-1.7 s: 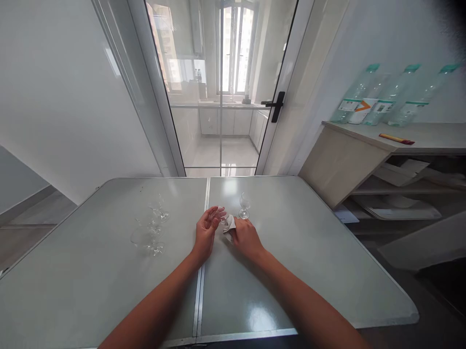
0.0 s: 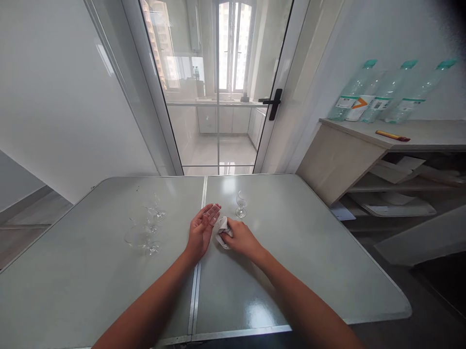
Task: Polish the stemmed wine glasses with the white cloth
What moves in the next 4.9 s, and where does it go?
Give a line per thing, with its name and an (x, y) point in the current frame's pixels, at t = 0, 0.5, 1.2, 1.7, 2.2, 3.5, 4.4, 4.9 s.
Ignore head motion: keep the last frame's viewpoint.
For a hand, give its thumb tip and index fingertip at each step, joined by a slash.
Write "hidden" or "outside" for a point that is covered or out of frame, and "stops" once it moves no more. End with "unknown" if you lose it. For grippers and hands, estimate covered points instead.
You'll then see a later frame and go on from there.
white cloth: (221, 232) (234, 218) (243, 212) (242, 213) (243, 213) (250, 239) stops
clear stemmed wine glass: (215, 219) (217, 219) (218, 218) (215, 216) (216, 218) (227, 224) (257, 204) (251, 203)
left hand: (207, 214)/(212, 205) (204, 215)/(209, 205) (219, 225)/(214, 206) (215, 220)/(209, 206) (220, 225)/(210, 208) (230, 235)/(221, 208) (216, 241)/(220, 248) (126, 260)/(127, 265)
right hand: (223, 233)/(222, 232) (230, 220)/(230, 225) (236, 214)/(236, 220) (237, 210)/(233, 211) (235, 216)/(236, 214) (230, 230)/(225, 232) (254, 207)/(253, 208) (254, 211)/(265, 208)

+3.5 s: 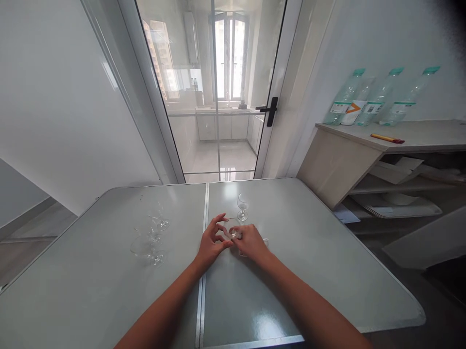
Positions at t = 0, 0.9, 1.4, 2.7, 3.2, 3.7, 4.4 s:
white cloth: (251, 248) (251, 248) (251, 248) (226, 229) (223, 232) (218, 241) (219, 230)
clear stemmed wine glass: (230, 231) (259, 210) (253, 209) stops
clear stemmed wine glass: (146, 251) (146, 251) (146, 251) (198, 220) (214, 236) (222, 243) (224, 231)
left hand: (234, 242)/(224, 215) (220, 249)/(225, 256) (131, 271)/(133, 275) (208, 221)/(200, 208) (221, 242)/(218, 220) (226, 250)/(226, 233) (220, 242)/(222, 225)
right hand: (234, 237)/(229, 239) (256, 213)/(255, 214) (257, 216)/(267, 214) (241, 223)/(238, 213) (231, 239)/(230, 222) (226, 250)/(214, 231) (235, 236)/(226, 222)

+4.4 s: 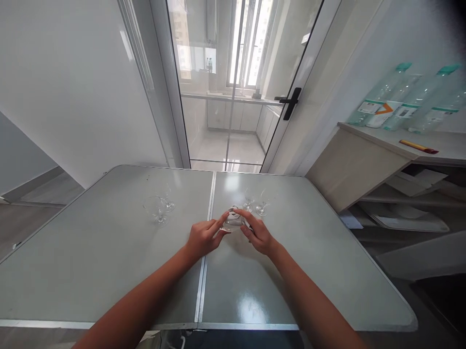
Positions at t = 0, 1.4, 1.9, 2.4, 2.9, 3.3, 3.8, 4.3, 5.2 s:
white cloth: (236, 217) (236, 217) (235, 220) (238, 220) (235, 219) (236, 223) (241, 226) (257, 205) (232, 226)
clear stemmed wine glass: (231, 219) (232, 219) (231, 222) (231, 222) (231, 221) (231, 225) (235, 228) (232, 213) (239, 235)
left hand: (225, 229)/(228, 213) (225, 227)/(229, 212) (227, 229)/(229, 213) (230, 231)/(228, 216) (227, 230)/(229, 215) (231, 233)/(230, 217) (234, 236)/(235, 223) (225, 222)/(226, 212) (229, 238)/(225, 238)
right hand: (242, 225)/(233, 211) (241, 217)/(236, 212) (244, 218)/(238, 215) (245, 216)/(239, 213) (239, 218)/(231, 209) (239, 221)/(231, 216) (245, 226)/(238, 220) (265, 208)/(269, 192) (246, 228)/(238, 233)

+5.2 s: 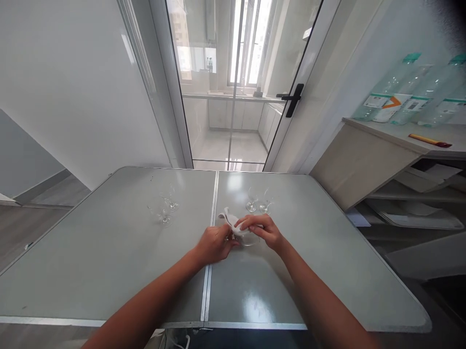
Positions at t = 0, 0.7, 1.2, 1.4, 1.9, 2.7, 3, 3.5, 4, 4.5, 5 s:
white cloth: (236, 226) (232, 221) (240, 214) (240, 213) (241, 215) (230, 224) (229, 224) (229, 223) (226, 239) (226, 234) (235, 226)
clear stemmed wine glass: (243, 235) (230, 216) (233, 222) (236, 227) (238, 224) (226, 210) (232, 211) (219, 215) (221, 215) (220, 214) (218, 212)
left hand: (233, 238)/(229, 238) (226, 218)/(215, 218) (225, 226)/(217, 226) (228, 232)/(225, 232) (237, 234)/(229, 231) (226, 218)/(224, 204) (230, 221)/(231, 208) (226, 221)/(220, 205) (218, 218)/(223, 207) (220, 219)/(223, 207) (219, 216)/(216, 204)
right hand: (249, 228)/(241, 232) (244, 216)/(236, 204) (233, 232)/(218, 222) (234, 234)/(225, 228) (245, 217)/(236, 209) (229, 221)/(224, 218) (231, 225)/(226, 216) (232, 227)/(227, 221) (233, 228)/(231, 235) (230, 228)/(228, 230) (245, 222)/(238, 215)

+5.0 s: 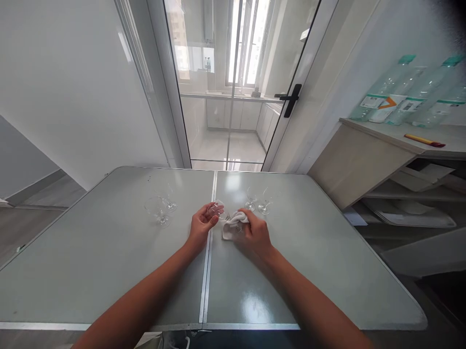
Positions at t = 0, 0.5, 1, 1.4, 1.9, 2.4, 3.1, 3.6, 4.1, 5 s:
white cloth: (234, 226) (235, 218) (238, 222) (238, 234) (242, 236) (250, 235) (255, 235) (276, 245) stops
clear stemmed wine glass: (217, 212) (216, 212) (221, 218) (226, 227) (226, 218) (226, 218) (219, 211) (233, 224) (251, 215) (254, 212)
left hand: (218, 216)/(215, 203) (221, 220)/(214, 204) (227, 229)/(220, 208) (231, 235)/(228, 214) (226, 230)/(221, 208) (227, 229)/(221, 208) (219, 217)/(209, 201) (233, 236)/(229, 213) (230, 224)/(227, 216) (233, 228)/(233, 223)
right hand: (244, 222)/(237, 215) (239, 213)/(236, 215) (236, 217)/(238, 214) (234, 222)/(234, 226) (238, 214)/(236, 220) (235, 214)/(231, 222) (248, 226)/(236, 220) (228, 233)/(225, 228) (244, 221)/(244, 221) (253, 220)/(252, 214)

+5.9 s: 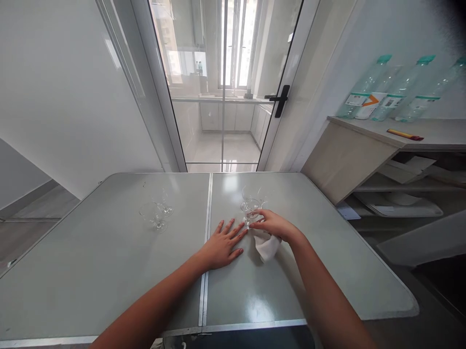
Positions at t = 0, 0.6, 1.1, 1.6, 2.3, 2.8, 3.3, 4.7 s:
white cloth: (267, 246) (267, 246) (267, 246) (264, 266) (219, 257) (218, 260) (229, 225) (223, 231)
clear stemmed wine glass: (152, 218) (152, 218) (152, 218) (152, 218) (149, 216) (202, 215) (216, 226) (218, 238)
left hand: (243, 252)/(251, 230) (242, 251)/(249, 233) (233, 236)/(240, 233) (205, 220)/(210, 217) (162, 219)/(144, 214) (206, 222)/(200, 205) (217, 236)/(213, 215) (216, 235)/(222, 236)
right hand: (251, 226)/(247, 217) (254, 226)/(250, 219) (254, 224)/(251, 221) (248, 265)/(253, 266) (233, 236)/(221, 225) (222, 229)/(227, 241) (237, 227)/(233, 216) (231, 225)/(222, 218)

